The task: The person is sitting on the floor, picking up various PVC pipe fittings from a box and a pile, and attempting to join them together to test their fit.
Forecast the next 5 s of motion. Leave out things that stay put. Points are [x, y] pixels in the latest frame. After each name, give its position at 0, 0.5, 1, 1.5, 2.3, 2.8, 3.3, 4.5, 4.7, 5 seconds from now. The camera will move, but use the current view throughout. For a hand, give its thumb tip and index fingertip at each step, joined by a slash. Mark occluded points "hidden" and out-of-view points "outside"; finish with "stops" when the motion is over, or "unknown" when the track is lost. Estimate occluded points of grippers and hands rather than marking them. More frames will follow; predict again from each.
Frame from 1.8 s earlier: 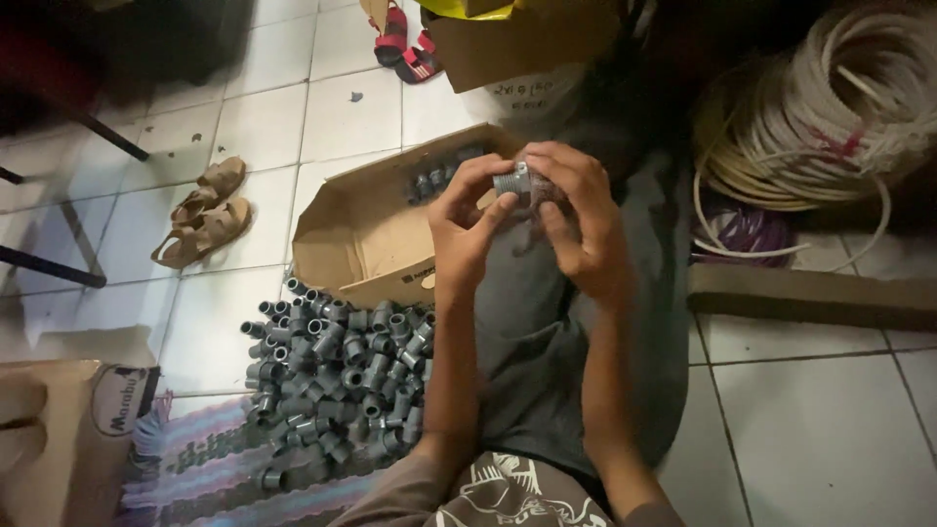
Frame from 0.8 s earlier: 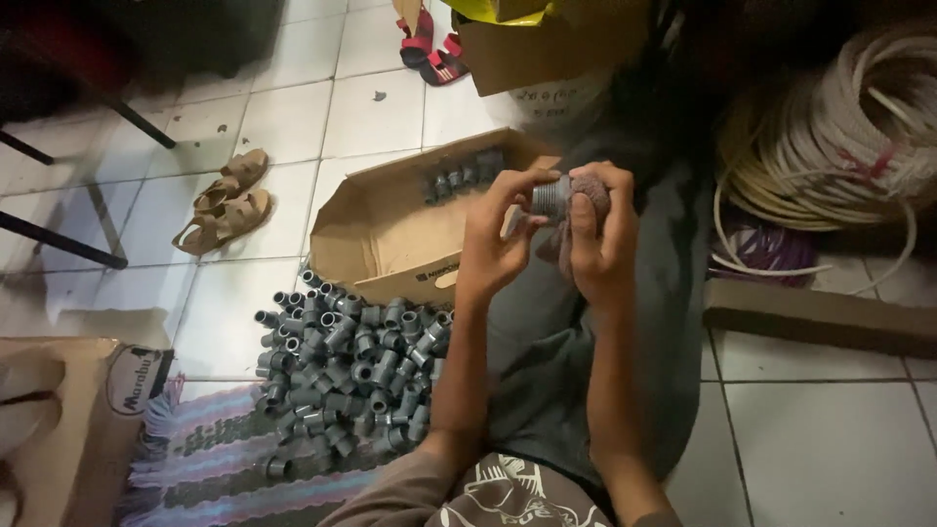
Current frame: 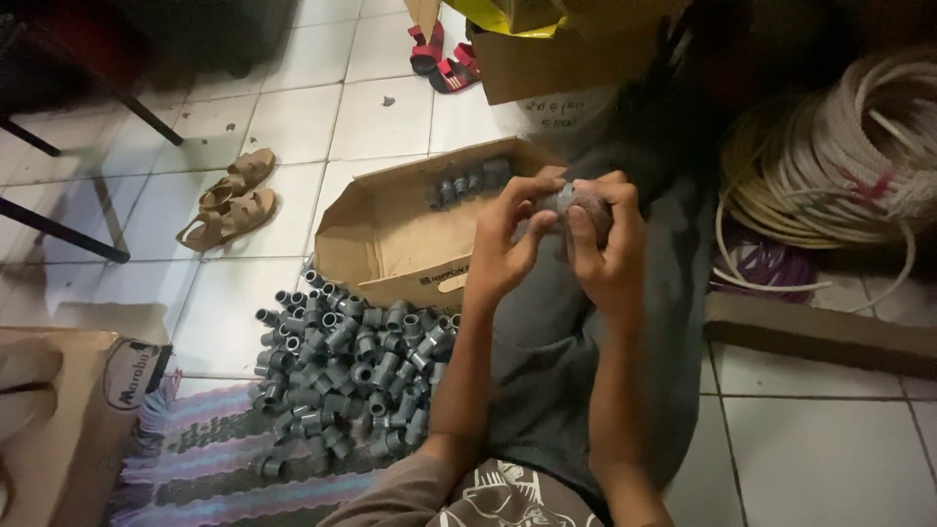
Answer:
mauve cloth rag: [591, 214] [599, 209] [600, 210] [602, 211] [599, 212] [596, 212] [610, 213] [593, 191] [594, 202] [563, 232]
gray threaded PVC fitting: [561, 202] [567, 201] [568, 201] [572, 203] [567, 213] [567, 198] [578, 199] [543, 182] [544, 184] [542, 190]
left hand: [560, 212]/[563, 186] [554, 207]/[557, 182] [557, 208]/[565, 187] [568, 216]/[572, 189] [559, 208]/[565, 190] [556, 209]/[558, 186] [563, 208]/[566, 176] [524, 198]/[523, 166] [521, 196]/[521, 164] [518, 194]/[524, 161]
right hand: [578, 206]/[578, 190] [587, 205]/[589, 189] [585, 205]/[585, 186] [591, 203]/[590, 186] [591, 205]/[584, 189] [581, 209]/[582, 184] [600, 202]/[597, 178] [601, 211]/[610, 184] [593, 207]/[581, 187] [573, 216]/[561, 213]

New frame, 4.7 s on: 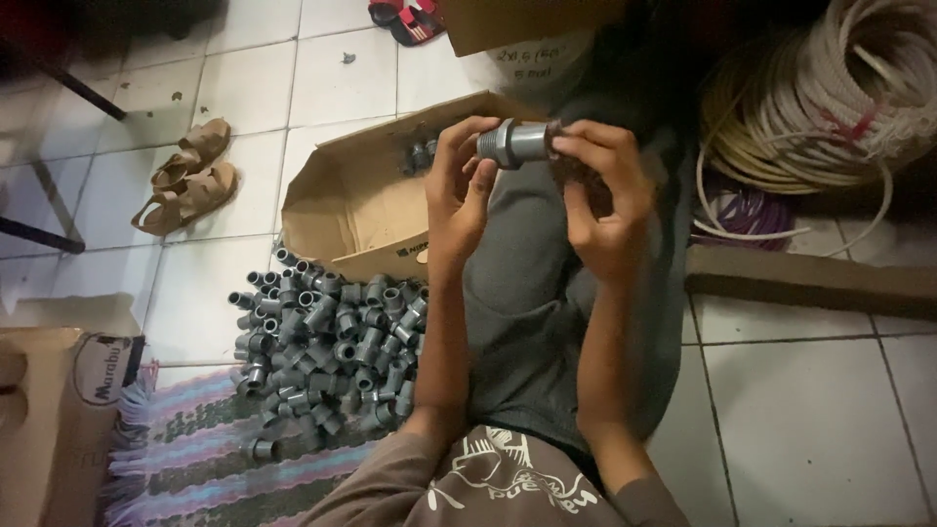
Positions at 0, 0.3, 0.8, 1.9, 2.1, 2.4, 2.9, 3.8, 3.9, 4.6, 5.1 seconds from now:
mauve cloth rag: [571, 161] [539, 196] [550, 195] [548, 211] [560, 214] [567, 217] [582, 207] [575, 210] [579, 214] [492, 165] [572, 179]
gray threaded PVC fitting: [515, 143] [514, 151] [519, 149] [532, 147] [546, 148] [540, 148] [548, 141] [558, 160] [559, 166] [557, 165] [530, 174]
left hand: [492, 159]/[489, 123] [488, 157]/[493, 119] [496, 159]/[493, 123] [510, 155]/[512, 141] [529, 166]/[527, 155] [522, 157]/[513, 145] [535, 162]/[530, 144] [542, 191]/[521, 192] [540, 193]/[525, 195] [427, 154]/[431, 160] [505, 168]/[513, 125]
right hand: [570, 167]/[556, 145] [549, 178]/[536, 176] [548, 161]/[563, 144] [550, 162]/[532, 176] [571, 154]/[548, 162] [553, 164]/[555, 163] [570, 159]/[582, 129] [566, 163]/[567, 140] [571, 161]/[570, 142] [569, 172]/[579, 149] [527, 173]/[533, 147]

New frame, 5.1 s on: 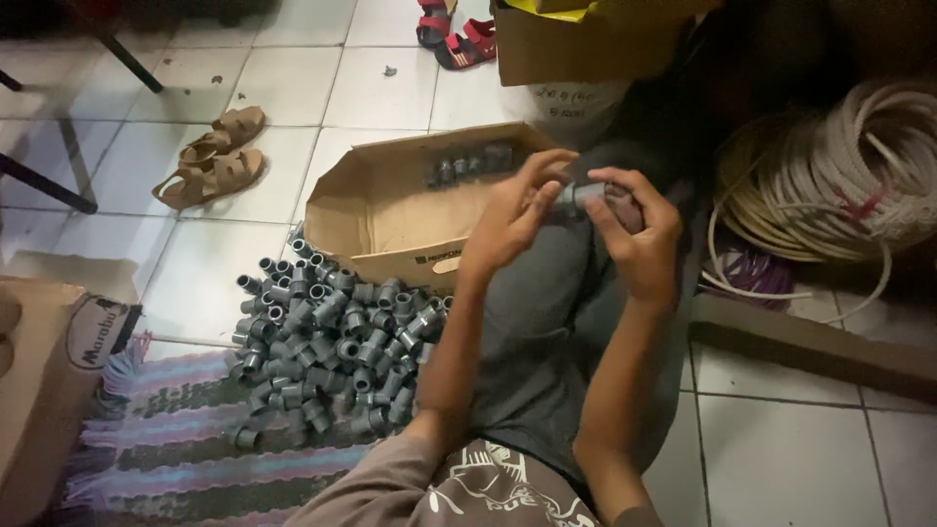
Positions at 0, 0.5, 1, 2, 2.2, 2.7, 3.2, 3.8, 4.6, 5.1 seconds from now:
mauve cloth rag: [624, 208] [613, 176] [698, 212] [747, 218] [751, 216] [672, 238] [558, 221] [285, 296] [408, 250] [490, 216]
gray threaded PVC fitting: [583, 198] [565, 172] [648, 211] [687, 224] [692, 225] [701, 237] [728, 255] [410, 266] hidden hidden
left hand: [564, 188]/[576, 151] [531, 152]/[569, 139] [602, 177]/[622, 157] [656, 233]/[667, 204] [658, 233]/[671, 209] [653, 244]/[665, 229] [540, 212]/[540, 224] [254, 301]/[278, 303] [390, 255]/[396, 247] [440, 223]/[462, 230]
right hand: [580, 196]/[590, 174] [547, 214]/[575, 152] [652, 170]/[624, 159] [720, 185]/[680, 181] [737, 186]/[693, 185] [766, 192]/[729, 210] [786, 215]/[765, 231] [411, 281]/[398, 266] [430, 233]/[424, 214] [532, 266]/[509, 187]

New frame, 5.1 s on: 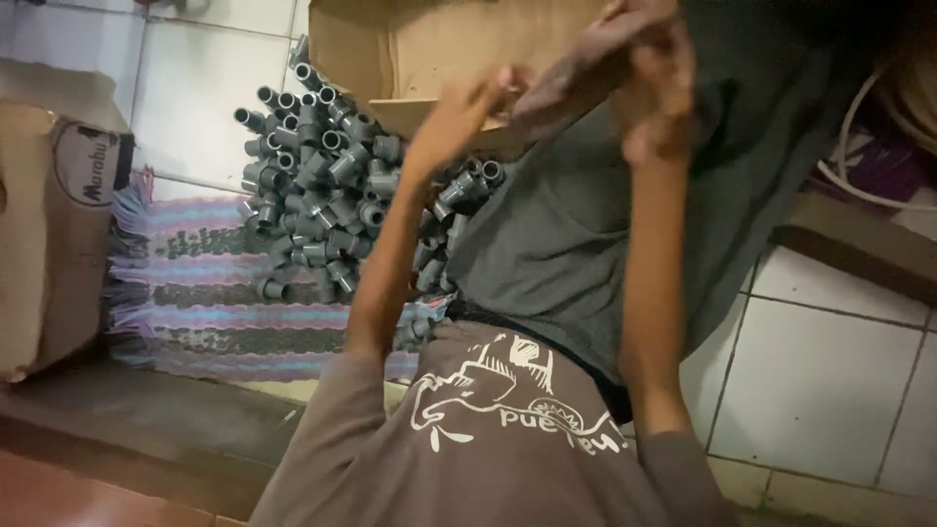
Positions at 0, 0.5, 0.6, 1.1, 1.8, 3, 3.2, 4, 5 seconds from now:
mauve cloth rag: [586, 70] [729, 66] [767, 62] [851, 36] [867, 75] [797, 123] [794, 113] [789, 125] [787, 128]
gray threaded PVC fitting: hidden hidden outside outside [735, 1] [736, 1] outside [837, 13] [821, 7]
left hand: [506, 74]/[529, 81] outside outside outside outside outside outside [800, 57]/[826, 1] [812, 46]/[792, 35]
right hand: [639, 162]/[641, 24] [791, 41]/[781, 4] [811, 36]/outside outside [921, 39]/outside [849, 42]/[840, 40] [891, 65]/[805, 54] [861, 64]/[822, 54] [868, 43]/outside

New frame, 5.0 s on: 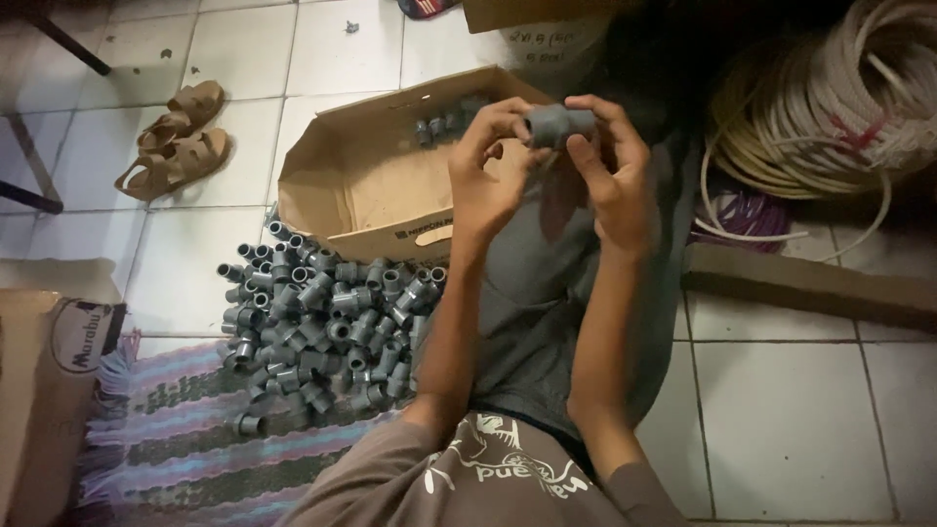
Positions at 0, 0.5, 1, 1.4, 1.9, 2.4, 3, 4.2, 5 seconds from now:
mauve cloth rag: [562, 190] [584, 196] [501, 145] [603, 125] [618, 128] [599, 157] [579, 219] [319, 245] [491, 186]
gray threaded PVC fitting: [559, 124] [569, 145] [556, 144] [544, 110] [571, 115] [644, 97] [626, 96] [384, 264] hidden
left hand: [546, 144]/[529, 141] [495, 141]/[494, 152] [479, 150]/[488, 106] [508, 133]/[532, 151] [542, 126]/[558, 153] [572, 197]/[580, 210] [556, 239]/[556, 253] [279, 249]/[304, 275] [421, 129]/[413, 130]
right hand: [571, 138]/[569, 109] [585, 144]/[584, 134] [566, 150]/[574, 136] [663, 135]/[608, 94] [525, 162]/[529, 91] [615, 122]/[588, 136] [602, 128]/[590, 145] [398, 273]/[387, 250] [497, 171]/[504, 172]

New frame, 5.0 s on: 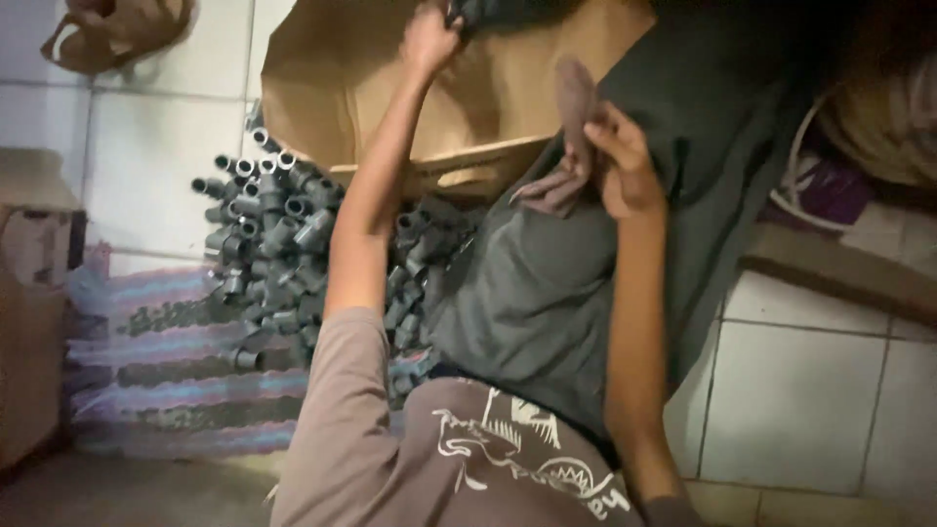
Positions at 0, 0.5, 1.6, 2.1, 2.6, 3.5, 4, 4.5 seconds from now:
mauve cloth rag: [571, 146] [603, 102] [828, 221] [871, 240] [819, 253] [804, 288] [775, 271] [748, 296]
gray threaded PVC fitting: [454, 15] [448, 8] [704, 89] [782, 146] [790, 183] [759, 164] [751, 179] [744, 178]
left hand: [461, 20]/[449, 18] [465, 21]/[437, 28] [702, 116]/[700, 34] [773, 193]/[776, 51] [797, 225]/[783, 108] [769, 204]/[749, 120] [771, 220]/[760, 160] [746, 199]/[763, 163]
right hand: [585, 129]/[593, 129] [654, 67]/[636, 57] [836, 177]/[852, 141] [833, 229]/[926, 182] [803, 229]/[826, 212] [778, 260]/[777, 251] [745, 250]/[755, 207] [773, 258]/[719, 285]

